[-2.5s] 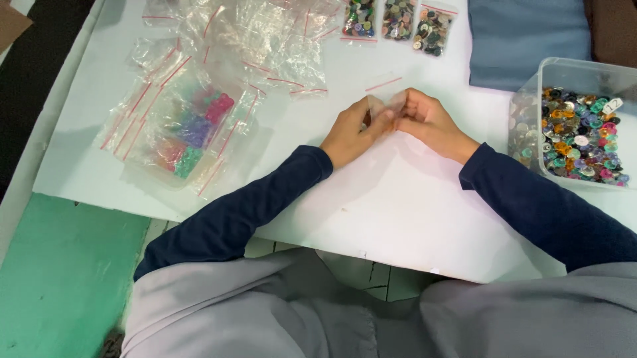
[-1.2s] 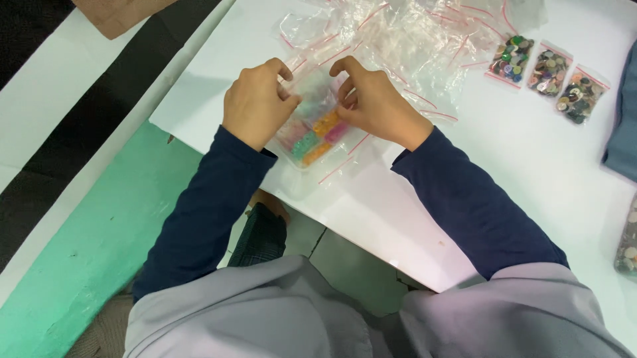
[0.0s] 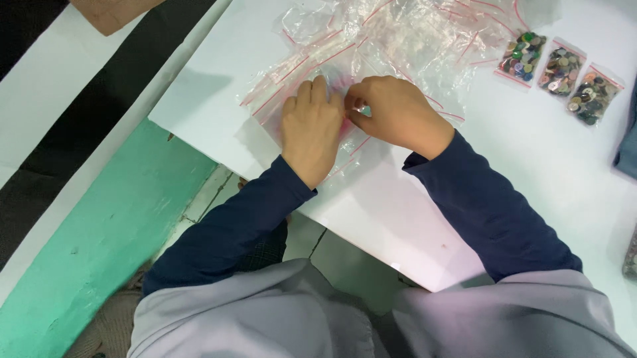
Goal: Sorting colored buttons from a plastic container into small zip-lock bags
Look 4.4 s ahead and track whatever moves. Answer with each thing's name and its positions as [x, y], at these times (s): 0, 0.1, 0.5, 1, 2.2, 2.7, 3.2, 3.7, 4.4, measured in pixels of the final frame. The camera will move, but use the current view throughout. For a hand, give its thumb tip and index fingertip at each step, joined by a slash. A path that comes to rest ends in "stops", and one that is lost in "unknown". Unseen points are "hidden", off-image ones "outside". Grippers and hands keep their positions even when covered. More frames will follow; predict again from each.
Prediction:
left hand: [327, 106]/[329, 112] [348, 108]/[348, 110] [424, 187]/[414, 168] [481, 196]/[483, 179] outside outside outside outside outside
right hand: [353, 116]/[354, 112] [366, 114]/[367, 110] [437, 173]/[440, 150] [496, 211]/[499, 188] outside outside outside outside outside

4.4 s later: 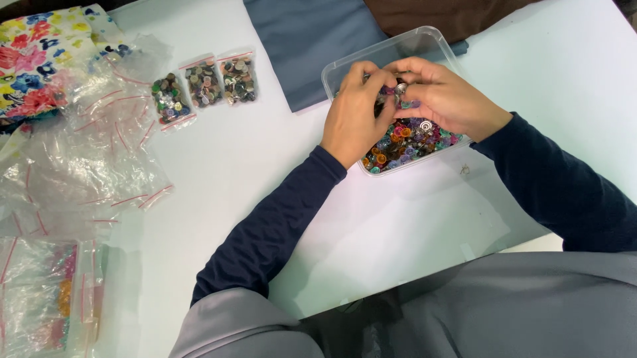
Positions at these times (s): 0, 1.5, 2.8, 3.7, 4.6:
left hand: [389, 98]/[393, 86] [370, 100]/[377, 96] [380, 151]/[370, 110] [373, 112]/[382, 77] [373, 121]/[373, 107]
right hand: [402, 94]/[378, 73] [389, 101]/[385, 96] [377, 167]/[379, 96] [383, 96]/[395, 96] [393, 103]/[385, 78]

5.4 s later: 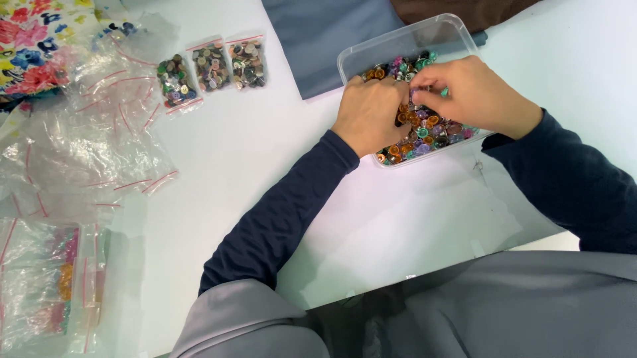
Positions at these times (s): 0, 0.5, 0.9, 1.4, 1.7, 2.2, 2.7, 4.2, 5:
translucent purple button: hidden hidden hidden [406, 79] [347, 85] [279, 145] [304, 146] [298, 141] [298, 141]
translucent purple button: hidden [423, 107] [415, 105] [417, 67] [388, 51] [295, 142] [318, 138] stops
left hand: [408, 125]/[400, 104] [386, 106]/[394, 91] [390, 102]/[396, 90] [406, 88]/[408, 80] [344, 91]/[346, 89] [282, 150]/[280, 144] [302, 152]/[299, 146] [295, 149]/[292, 132] [392, 124]/[396, 85]
right hand: [412, 97]/[410, 94] [426, 112]/[420, 108] [423, 113]/[423, 104] [409, 79]/[405, 69] [392, 55]/[375, 52] [299, 147]/[291, 138] [322, 142]/[313, 136] [309, 148]/[306, 128] [396, 98]/[401, 18]

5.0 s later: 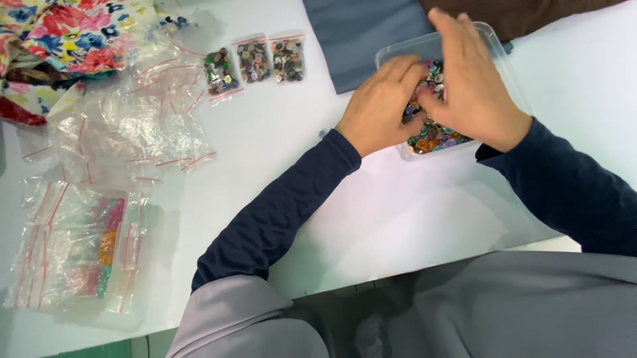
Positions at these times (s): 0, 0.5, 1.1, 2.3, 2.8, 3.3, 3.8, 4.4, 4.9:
left hand: [417, 114]/[424, 77] [428, 137]/[418, 98] [422, 114]/[424, 86] [437, 96]/[439, 79] [426, 95]/[429, 84] [410, 98]/[423, 101] [413, 94]/[418, 83] [291, 128]/[289, 130] [275, 150]/[272, 143]
right hand: [423, 88]/[434, 16] [425, 140]/[421, 79] [426, 113]/[425, 93] [437, 88]/[423, 77] [448, 75]/[434, 60] [458, 121]/[448, 112] [451, 66]/[437, 76] [317, 142]/[323, 148] [290, 143]/[289, 142]

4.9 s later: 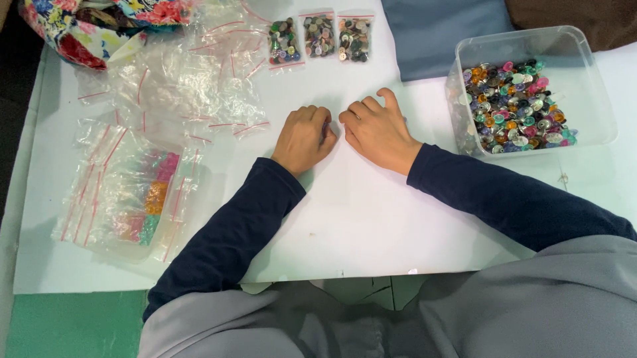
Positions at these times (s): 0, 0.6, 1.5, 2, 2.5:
left hand: [328, 128]/[327, 121] [325, 130]/[324, 126] [323, 130]/[320, 124] [330, 130]/[327, 119] [346, 128]/[341, 121]
right hand: [347, 123]/[345, 121] [347, 125]/[343, 118] [375, 124]/[371, 116] stops

